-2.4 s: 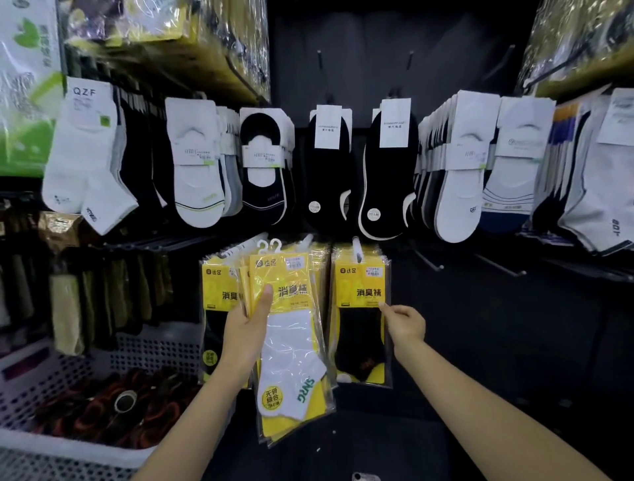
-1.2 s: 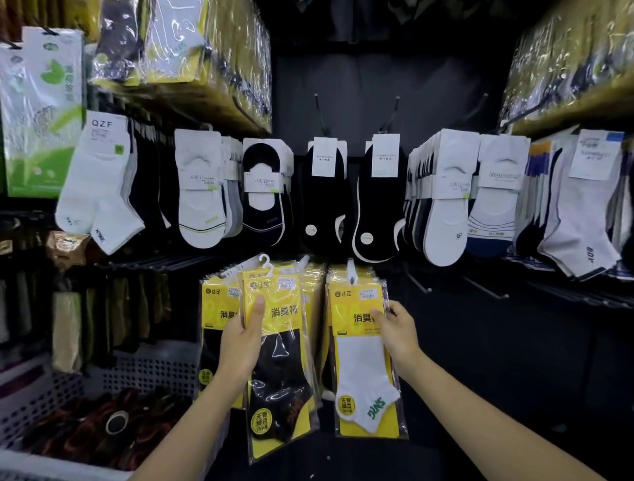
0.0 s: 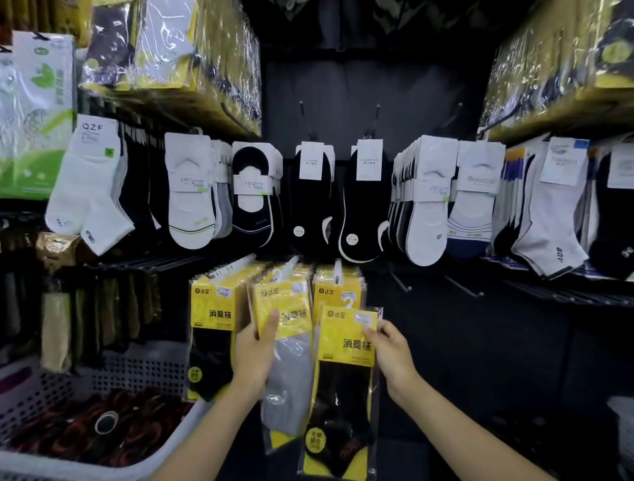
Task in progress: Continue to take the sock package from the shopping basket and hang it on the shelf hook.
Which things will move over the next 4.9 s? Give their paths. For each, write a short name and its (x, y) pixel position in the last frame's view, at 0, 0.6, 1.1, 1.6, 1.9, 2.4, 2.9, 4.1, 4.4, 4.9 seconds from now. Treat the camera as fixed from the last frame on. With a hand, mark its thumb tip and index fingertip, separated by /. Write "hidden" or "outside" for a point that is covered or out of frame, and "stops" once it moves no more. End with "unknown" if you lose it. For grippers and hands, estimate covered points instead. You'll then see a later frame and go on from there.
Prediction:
black red-logo socks in yellow pack: (344, 392) (336, 355) (333, 342) stops
gray socks in yellow pack: (286, 362) (259, 354) (281, 371) (395, 395) (418, 375) (395, 350) (394, 327) stops
white red-logo socks in yellow pack: hidden hidden hidden hidden hidden hidden hidden outside outside (370, 475)
left hand: (278, 310)/(277, 333) (246, 300)/(228, 330) (273, 316)/(264, 345) (387, 339)/(386, 333) (405, 329)/(382, 310) (391, 317)/(371, 303) (377, 450)/(365, 431) outside outside (360, 476)/(351, 473)
right hand: (364, 326)/(359, 325) (349, 300)/(347, 299) (364, 328)/(368, 333) (413, 341)/(406, 338) (428, 321)/(423, 319) (409, 312)/(409, 322) (430, 460)/(430, 456) outside outside (408, 470)/(413, 453)

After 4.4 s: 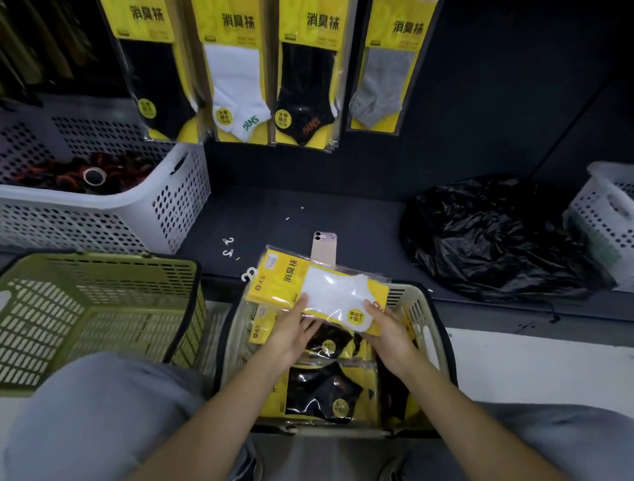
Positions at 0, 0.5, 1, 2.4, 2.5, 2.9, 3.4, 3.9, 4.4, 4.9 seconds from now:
white red-logo socks in yellow pack: (319, 292) (335, 181) (374, 101) outside outside outside hidden hidden hidden hidden
black red-logo socks in yellow pack: hidden (303, 221) (314, 152) (358, 133) (369, 134) (402, 124) (385, 101) (389, 66) stops
black red-logo socks in yellow pack: (319, 393) (319, 393) (319, 393) (319, 393) (319, 393) (319, 393) (319, 393) (319, 393) (314, 394) (342, 312)
left hand: (308, 297)/(314, 296) (327, 189)/(319, 189) (356, 94)/(344, 85) (366, 52)/(356, 88) (384, 50)/(384, 80) (392, 46)/(388, 37) (361, 100)/(354, 99) (301, 317)/(301, 318) (284, 369)/(279, 353) (308, 308)/(276, 289)
right hand: (362, 303)/(358, 301) (376, 187)/(384, 177) (391, 120)/(391, 119) (414, 69)/(401, 74) (413, 69)/(397, 78) (446, 56)/(430, 64) (420, 109)/(416, 111) (379, 337)/(380, 338) (347, 390)/(359, 385) (375, 294)/(379, 299)

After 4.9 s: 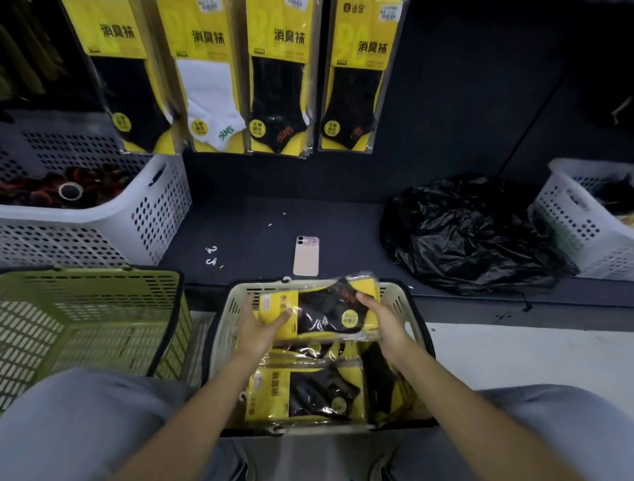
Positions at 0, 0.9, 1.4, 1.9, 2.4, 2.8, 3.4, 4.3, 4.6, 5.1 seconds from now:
black red-logo socks in yellow pack: (319, 309) (336, 202) (370, 157) (317, 171) (305, 180) (306, 178) (378, 134) (362, 58) stops
white socks in yellow pack: hidden hidden (265, 44) outside outside outside outside outside outside outside
white socks in yellow pack: hidden hidden hidden hidden hidden hidden hidden (258, 78) (285, 77) (282, 114)
left hand: (290, 310)/(259, 294) (314, 172)/(310, 162) (259, 81)/(272, 98) (295, 106)/(285, 96) (298, 120)/(285, 110) (293, 114)/(279, 94) (267, 57)/(275, 59) (293, 64)/(286, 65) (301, 53)/(301, 54) (265, 26)/(266, 29)
right hand: (354, 292)/(359, 298) (348, 168)/(355, 176) (394, 124)/(387, 133) (344, 141)/(344, 145) (350, 76)/(348, 78) (353, 75)/(349, 78) (411, 54)/(403, 54) (350, 42)/(352, 50) (361, 55)/(364, 61) (402, 21)/(402, 16)

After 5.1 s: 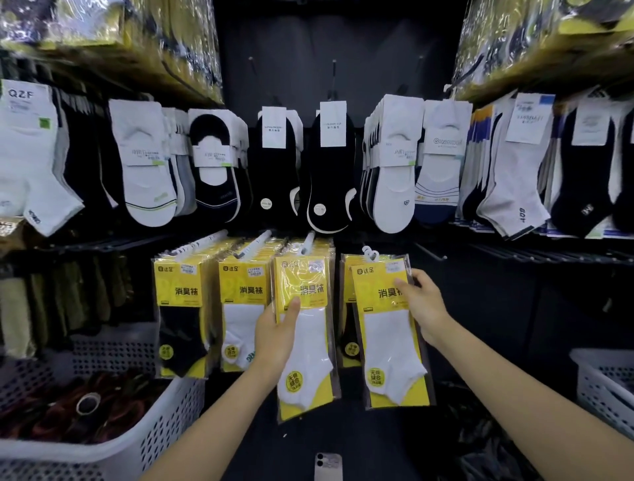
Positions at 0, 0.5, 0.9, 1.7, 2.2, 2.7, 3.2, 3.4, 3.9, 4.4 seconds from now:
white socks in yellow pack: (390, 332) (369, 304) (369, 304) hidden hidden hidden hidden hidden hidden hidden
white socks in yellow pack: (304, 335) (308, 345) (346, 359) (369, 322) (371, 302) stops
black socks in yellow pack: hidden hidden hidden hidden outside outside outside outside (365, 420) (349, 399)
black red-logo socks in yellow pack: hidden hidden hidden hidden hidden hidden hidden hidden (315, 430) (289, 360)
left hand: (296, 295)/(297, 292) (296, 303)/(298, 300) (343, 323)/(349, 322) (349, 312)/(340, 304) outside outside outside outside (319, 452)/(327, 438) (324, 382)/(311, 375)
right hand: (395, 279)/(395, 275) (393, 308)/(395, 320) (370, 313)/(364, 315) (391, 301)/(390, 304) outside outside outside outside (396, 443)/(388, 437) (398, 397)/(407, 373)

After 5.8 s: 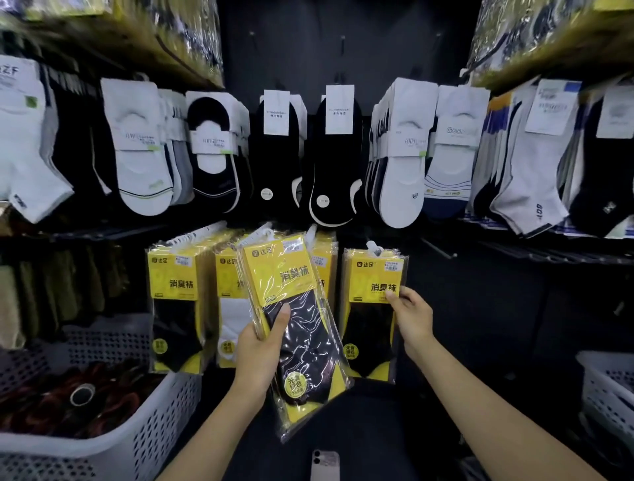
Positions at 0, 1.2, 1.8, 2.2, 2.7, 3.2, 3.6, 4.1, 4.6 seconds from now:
black socks in yellow pack: (371, 315) (384, 280) (384, 280) hidden hidden hidden hidden hidden hidden
black red-logo socks in yellow pack: (295, 327) (327, 341) (393, 330) (370, 309) (376, 271) (376, 271) hidden hidden hidden
dark yellow-logo socks in yellow pack: hidden hidden (311, 338) (307, 342) (378, 426) (416, 353) (367, 323) (381, 292) (381, 292)
dark gray socks in yellow pack: hidden hidden hidden (266, 294) (307, 315) (295, 329) (296, 326) (319, 343) (391, 353)
left hand: (285, 305)/(280, 329) (323, 322)/(311, 316) (289, 298)/(285, 328) (286, 304)/(290, 322) (338, 328)/(328, 328) (286, 297)/(286, 320) (286, 292)/(288, 315) (318, 309)/(321, 319) (371, 311)/(358, 295)
right hand: (387, 292)/(386, 287) (345, 297)/(352, 303) (409, 296)/(405, 293) (394, 306)/(401, 310) (373, 318)/(368, 326) (419, 291)/(415, 288) (387, 284)/(388, 289) (394, 300)/(389, 305) (413, 304)/(412, 302)

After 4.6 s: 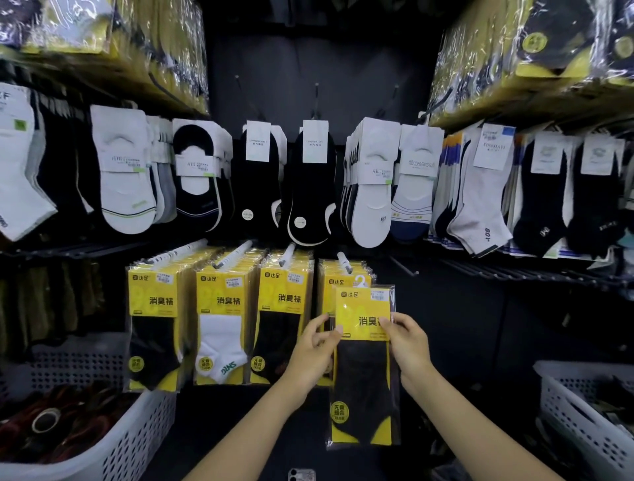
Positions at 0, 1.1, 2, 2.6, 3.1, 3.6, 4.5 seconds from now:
dark gray socks in yellow pack: (363, 365) (346, 311) stops
black yellow-logo socks in yellow pack: hidden hidden outside outside outside (364, 458) (318, 447)
bunch of yellow black-sock packs: hidden hidden hidden hidden outside (292, 454) (286, 358)
left hand: (342, 324)/(331, 310) (312, 473)/(302, 454) outside outside outside (284, 421)/(271, 459) (303, 383)/(296, 370)
right hand: (381, 318)/(380, 316) (366, 469)/(372, 465) outside outside (348, 479)/(352, 467) (375, 420)/(371, 415) (344, 345)/(342, 334)

